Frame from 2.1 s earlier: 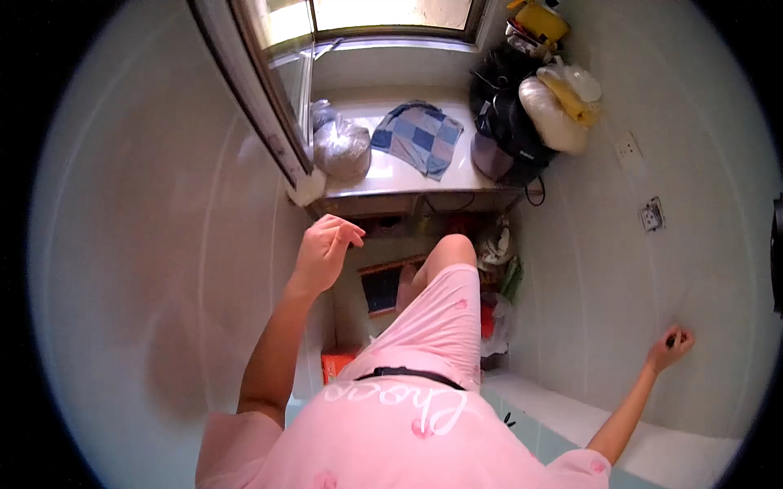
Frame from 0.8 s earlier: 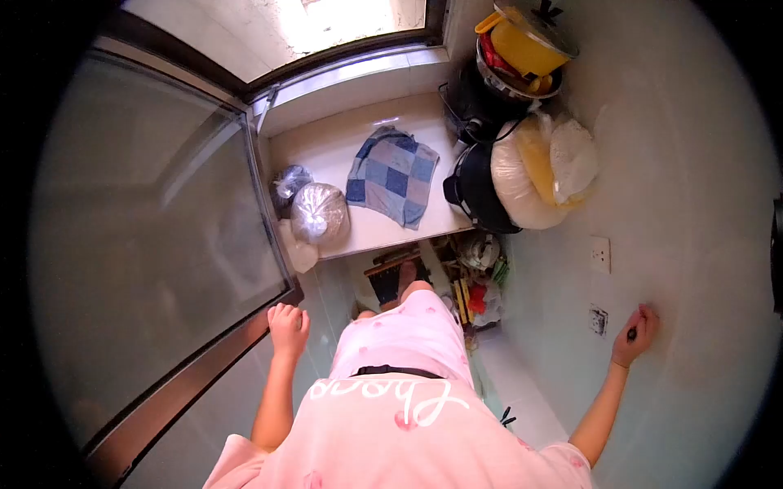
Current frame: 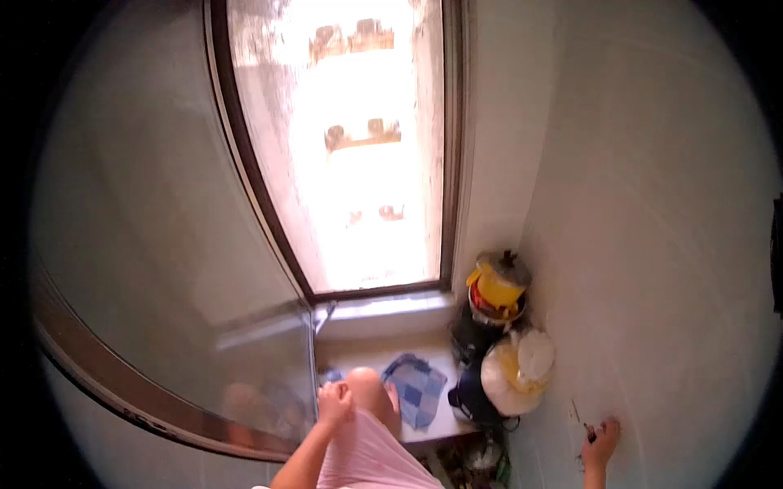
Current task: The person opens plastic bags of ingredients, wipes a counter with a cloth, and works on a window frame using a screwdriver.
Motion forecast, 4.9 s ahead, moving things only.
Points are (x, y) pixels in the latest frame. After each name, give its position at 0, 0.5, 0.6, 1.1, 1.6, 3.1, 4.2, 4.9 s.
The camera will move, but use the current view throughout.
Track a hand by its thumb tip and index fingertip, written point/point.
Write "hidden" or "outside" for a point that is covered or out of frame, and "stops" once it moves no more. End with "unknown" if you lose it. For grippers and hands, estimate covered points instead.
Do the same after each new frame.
black-handled screwdriver: (586, 427) (588, 378) (590, 349) (599, 259) (604, 271) outside stops
left hand: (349, 393)/(345, 387) (387, 357)/(383, 344) (383, 365)/(382, 351) (384, 341)/(386, 341) (382, 335)/(382, 337) outside outside outside
right hand: (592, 432)/(601, 427) (586, 370)/(594, 370) (587, 341)/(596, 336) (599, 250)/(595, 236) (605, 266)/(603, 251) outside outside outside

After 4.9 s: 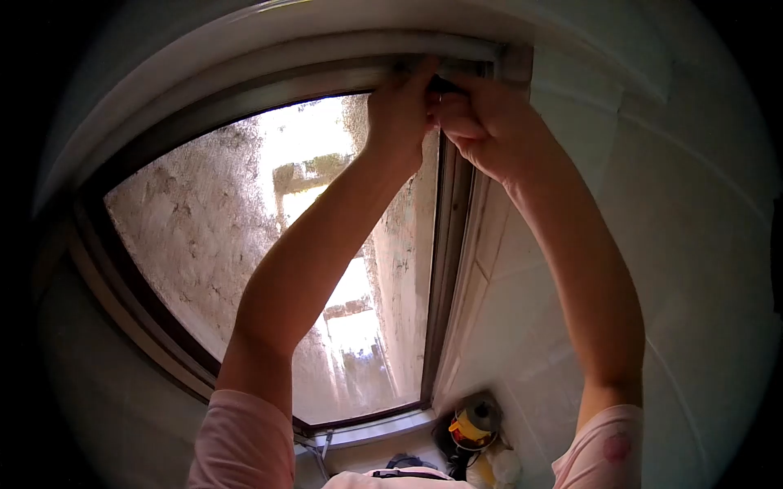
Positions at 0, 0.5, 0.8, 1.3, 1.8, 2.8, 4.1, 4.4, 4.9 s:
black-handled screwdriver: (440, 84) (431, 77) (423, 73) (441, 68) (428, 70) hidden (420, 73) (432, 75) (430, 71)
left hand: (429, 61)/(432, 77) (412, 65)/(430, 74) (417, 89)/(414, 88) (418, 79)/(428, 67) (408, 85)/(418, 69) (407, 80)/(429, 65) (385, 87)/(394, 70) (405, 79)/(425, 59) (409, 71)/(423, 60)
right hand: (449, 74)/(446, 87) (438, 56)/(428, 80) (428, 82)/(442, 89) (439, 61)/(430, 91) (409, 86)/(440, 100) (416, 76)/(426, 100) (448, 84)/(447, 82) (438, 82)/(437, 91) (434, 76)/(449, 79)

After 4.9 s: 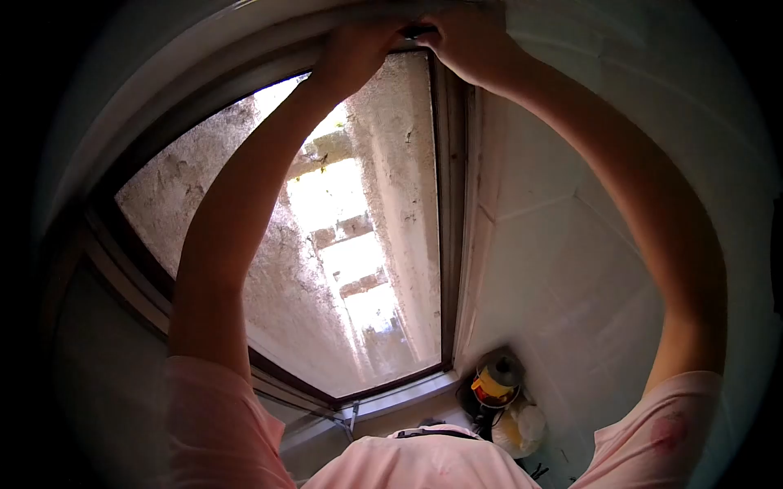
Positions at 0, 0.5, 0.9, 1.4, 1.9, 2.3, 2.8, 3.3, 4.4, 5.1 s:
black-handled screwdriver: (414, 32) (399, 31) (401, 29) (425, 21) (418, 30) (420, 26) (430, 26) (429, 25) (435, 27) (433, 31)
left hand: (395, 35)/(406, 24) (382, 42)/(390, 35) (394, 38)/(400, 27) (393, 18)/(416, 19) (400, 21)/(412, 26) (401, 20)/(419, 23) (408, 22)/(426, 30) (416, 34)/(433, 33) (410, 30)/(428, 30) (413, 30)/(422, 31)
right hand: (418, 36)/(433, 37) (417, 33)/(423, 34) (423, 32)/(427, 33) (401, 26)/(427, 20) (423, 40)/(418, 18) (433, 37)/(440, 32) (430, 42)/(440, 32) (432, 33)/(445, 32) (424, 51)/(451, 51) (435, 42)/(453, 42)

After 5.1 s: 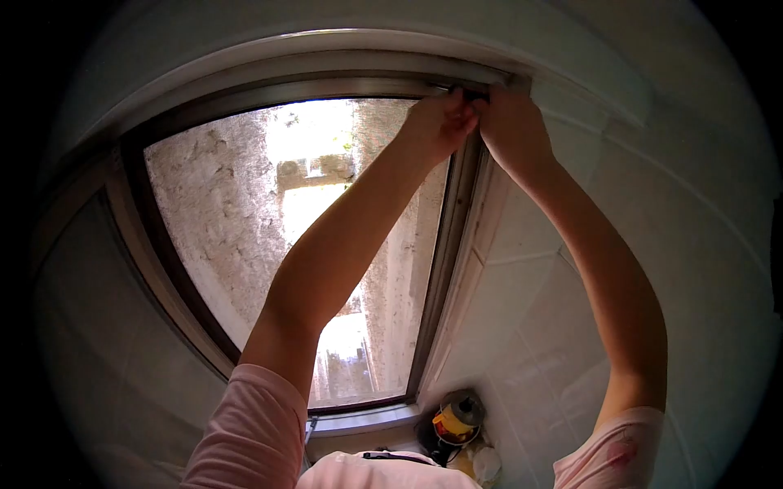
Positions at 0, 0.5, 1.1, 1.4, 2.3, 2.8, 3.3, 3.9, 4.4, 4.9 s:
black-handled screwdriver: (472, 94) (466, 105) (459, 93) (456, 95) (467, 111) (475, 344) (491, 266) (470, 99) (465, 97) (455, 93)
left hand: (455, 87)/(463, 90) (453, 88)/(470, 92) (431, 77)/(438, 82) (430, 77)/(442, 78) (425, 75)/(442, 75) (429, 75)/(439, 76) (427, 88)/(443, 95) (452, 92)/(465, 95) (448, 91)/(460, 93) (443, 94)/(450, 91)
right hand: (472, 104)/(485, 106) (466, 112)/(468, 117) (476, 106)/(484, 103) (465, 106)/(477, 107) (490, 125)/(491, 115) (484, 355)/(488, 349) (504, 284)/(500, 279) (481, 103)/(480, 106) (476, 103)/(475, 102) (464, 108)/(467, 97)

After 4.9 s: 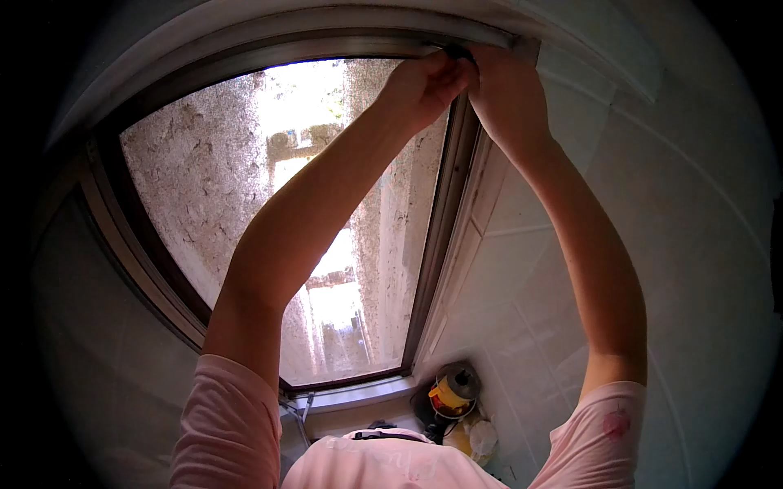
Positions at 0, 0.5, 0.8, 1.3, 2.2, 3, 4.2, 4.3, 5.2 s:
black-handled screwdriver: (456, 51) (457, 47) (468, 49) (472, 54) (459, 50) (451, 53) (447, 56) (445, 56) (465, 57)
left hand: (442, 53)/(450, 50) (442, 40)/(457, 45) (449, 39)/(462, 45) (451, 36)/(463, 45) (420, 39)/(439, 43) (425, 37)/(443, 34) (428, 34)/(443, 32) (428, 36)/(444, 34) (422, 36)/(442, 36)
right hand: (466, 67)/(470, 56) (467, 59)/(468, 49) (478, 44)/(487, 46) (478, 56)/(486, 51) (482, 66)/(476, 47) (460, 66)/(467, 57) (462, 70)/(459, 50) (469, 77)/(464, 61) (468, 59)/(472, 57)

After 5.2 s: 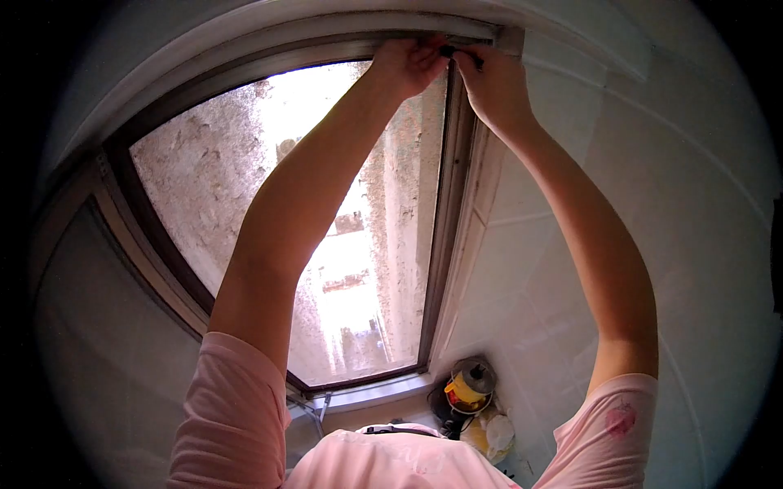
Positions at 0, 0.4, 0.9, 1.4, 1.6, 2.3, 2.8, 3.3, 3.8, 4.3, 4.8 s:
black-handled screwdriver: (449, 51) (440, 53) (446, 53) (453, 52) (442, 59) (439, 52) (439, 51) (455, 74) (472, 101) (418, 343) (436, 404)
left hand: (410, 35)/(430, 34) (410, 35)/(430, 33) (420, 35)/(435, 31) (416, 32)/(432, 36) (414, 33)/(428, 31) (415, 28)/(427, 28) (420, 31)/(435, 32) (416, 36)/(434, 33) (439, 32)/(457, 33) (411, 315)/(404, 317) (418, 412)/(412, 426)
right hand: (451, 53)/(456, 51) (446, 64)/(452, 55) (437, 65)/(438, 50) (435, 52)/(443, 64) (443, 67)/(457, 75) (452, 53)/(456, 67) (438, 57)/(445, 47) (451, 67)/(443, 54) (480, 121)/(490, 105) (430, 352)/(424, 353) (426, 411)/(428, 415)

